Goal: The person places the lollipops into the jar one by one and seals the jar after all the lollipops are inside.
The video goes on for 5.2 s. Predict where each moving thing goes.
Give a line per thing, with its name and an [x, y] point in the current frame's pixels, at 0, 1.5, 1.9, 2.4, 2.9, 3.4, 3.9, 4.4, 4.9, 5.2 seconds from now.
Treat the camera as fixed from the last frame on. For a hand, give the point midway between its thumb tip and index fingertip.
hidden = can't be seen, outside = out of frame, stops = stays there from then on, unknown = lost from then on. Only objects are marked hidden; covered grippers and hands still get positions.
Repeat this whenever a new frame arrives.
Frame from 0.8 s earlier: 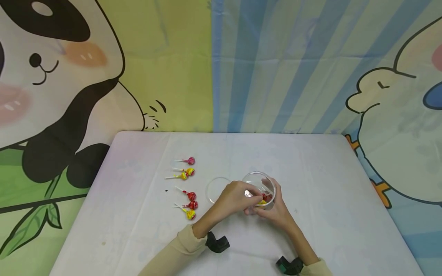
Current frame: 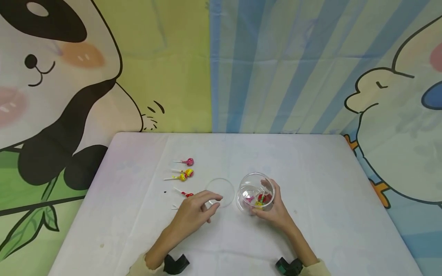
yellow lollipop: [181, 177] [181, 177] [181, 177] [178, 178] [192, 177] [225, 177] [255, 193] [255, 198] stops
left hand: [220, 205] [163, 190] [168, 182] [164, 181] [177, 178] [215, 175] [251, 190] [255, 193] [253, 191] [249, 186]

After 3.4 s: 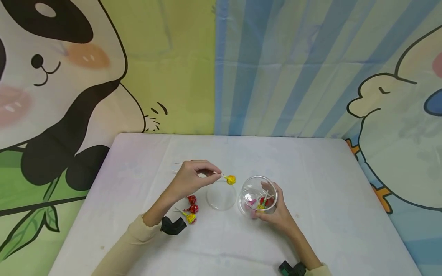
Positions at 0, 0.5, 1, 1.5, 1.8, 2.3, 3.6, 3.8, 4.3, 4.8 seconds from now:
yellow lollipop: [229, 179] [259, 196] [258, 201] stops
left hand: [218, 177] [255, 193] [259, 195] [257, 194] [252, 189] [191, 205] [176, 212] [176, 213] [175, 214] [173, 217]

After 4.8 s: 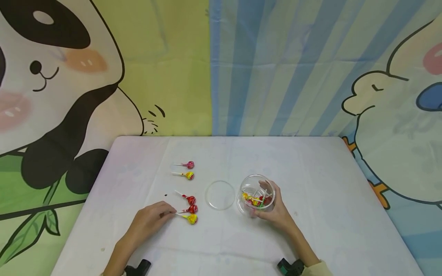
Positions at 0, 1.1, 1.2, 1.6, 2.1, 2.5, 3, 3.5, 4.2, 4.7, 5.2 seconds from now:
yellow lollipop: [191, 219] [198, 230] [202, 229] [208, 225] [227, 195] [248, 196] [255, 201] stops
left hand: [172, 217] [177, 220] [181, 220] [187, 215] [206, 193] [233, 188] [252, 194] [255, 199] [224, 207] [179, 239] [177, 230]

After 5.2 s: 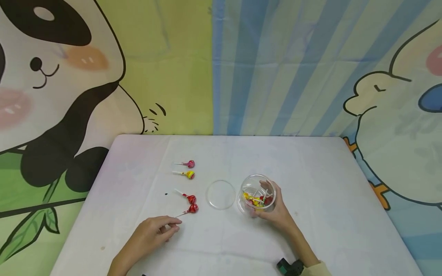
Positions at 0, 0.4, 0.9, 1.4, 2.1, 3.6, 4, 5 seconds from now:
pink lollipop: [190, 164] [190, 164] [190, 164] [190, 163] [225, 167] [262, 203] [262, 204] [265, 202]
left hand: [177, 229] [168, 185] [175, 165] [175, 167] [206, 174] [256, 196] [260, 196] [167, 219]

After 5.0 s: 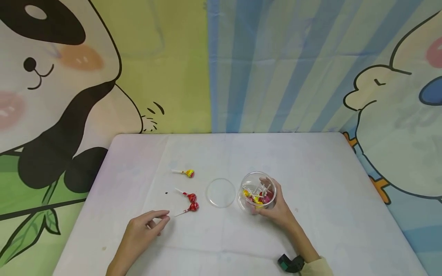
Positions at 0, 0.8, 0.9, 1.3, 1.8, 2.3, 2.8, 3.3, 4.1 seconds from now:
red lollipop: [191, 197] [191, 197] [191, 197] [191, 197] [192, 198] [211, 188] [253, 189] [259, 194] [260, 191]
left hand: [167, 218] [169, 196] [172, 193] [173, 190] [176, 193] [192, 187] [238, 184] [253, 190] [256, 191]

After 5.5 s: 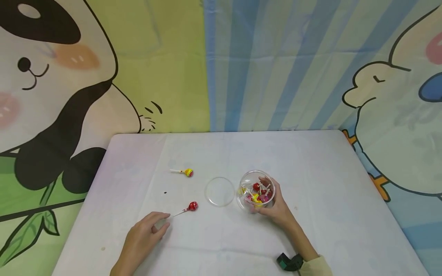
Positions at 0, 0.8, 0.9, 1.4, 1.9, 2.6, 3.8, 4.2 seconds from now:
red lollipop: [192, 206] [191, 207] [191, 205] [215, 194] [242, 188] [248, 184] stops
left hand: [166, 223] [172, 218] [172, 216] [192, 201] [231, 188] [245, 190] [221, 186] [179, 202]

